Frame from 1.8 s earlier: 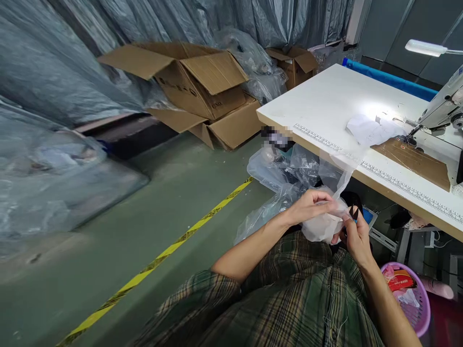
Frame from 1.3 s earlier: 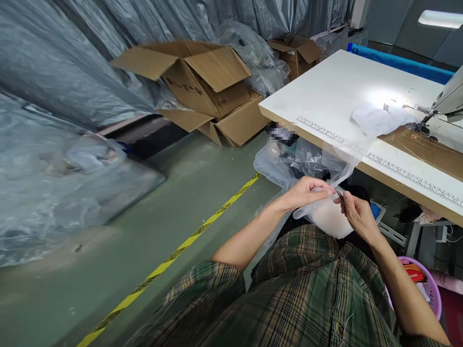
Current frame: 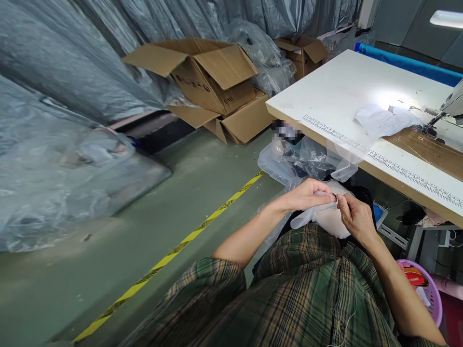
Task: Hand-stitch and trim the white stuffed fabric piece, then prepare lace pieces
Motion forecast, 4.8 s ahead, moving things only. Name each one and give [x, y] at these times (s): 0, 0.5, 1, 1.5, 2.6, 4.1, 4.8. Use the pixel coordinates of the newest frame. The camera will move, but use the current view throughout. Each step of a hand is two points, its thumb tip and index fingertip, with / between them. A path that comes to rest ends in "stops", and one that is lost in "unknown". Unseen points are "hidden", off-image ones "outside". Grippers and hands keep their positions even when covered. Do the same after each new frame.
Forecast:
white padded fabric piece: [329, 215] [335, 211] [338, 214] [335, 211] [333, 211] [335, 209] [337, 210]
blue-handled thread snips: [338, 199] [361, 218] [360, 186] [363, 191] [346, 189] [371, 184] [370, 192]
left hand: [337, 200]/[332, 205] [339, 196]/[333, 191] [340, 192]/[342, 194] [349, 181]/[345, 188] [344, 192]/[340, 195] [348, 151]/[326, 148] [359, 175]/[361, 178]
right hand: [337, 194]/[339, 210] [347, 212]/[351, 217] [345, 180]/[344, 181] [349, 191]/[342, 190] [346, 186]/[348, 203] [361, 175]/[361, 175] [353, 186]/[353, 193]

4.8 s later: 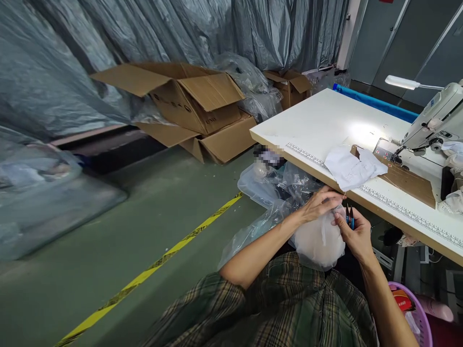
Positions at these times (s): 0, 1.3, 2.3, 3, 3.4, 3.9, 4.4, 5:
white padded fabric piece: [320, 238] [317, 238] [320, 249] [319, 246] [320, 246] [322, 246] stops
blue-handled thread snips: [350, 218] [331, 203] [348, 237] [350, 232] [344, 238] [335, 240] [333, 239] [366, 230]
left hand: [339, 200]/[342, 203] [332, 213]/[327, 217] [330, 214]/[330, 233] [335, 238]/[336, 232] [335, 237]/[330, 240] [336, 243]/[329, 246] [337, 243]/[328, 248] [334, 247]/[326, 250]
right hand: [334, 213]/[335, 219] [330, 203]/[335, 219] [330, 236]/[326, 233] [335, 230]/[335, 232] [340, 239]/[332, 248] [336, 243]/[332, 251] [335, 240]/[335, 256] [371, 219]/[355, 226]

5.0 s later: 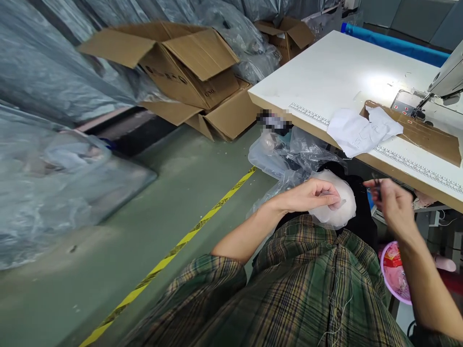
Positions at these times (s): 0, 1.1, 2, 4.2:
white padded fabric piece: [334, 202] [329, 196] [333, 200] [317, 183]
blue-handled thread snips: [378, 189] [448, 143] stops
left hand: [345, 203]/[337, 207] [330, 249]/[338, 231] [323, 188]/[322, 173] [329, 184]/[334, 184]
right hand: [385, 175]/[366, 186] [323, 245]/[320, 237] [351, 205]/[351, 203] [322, 190]/[328, 162]

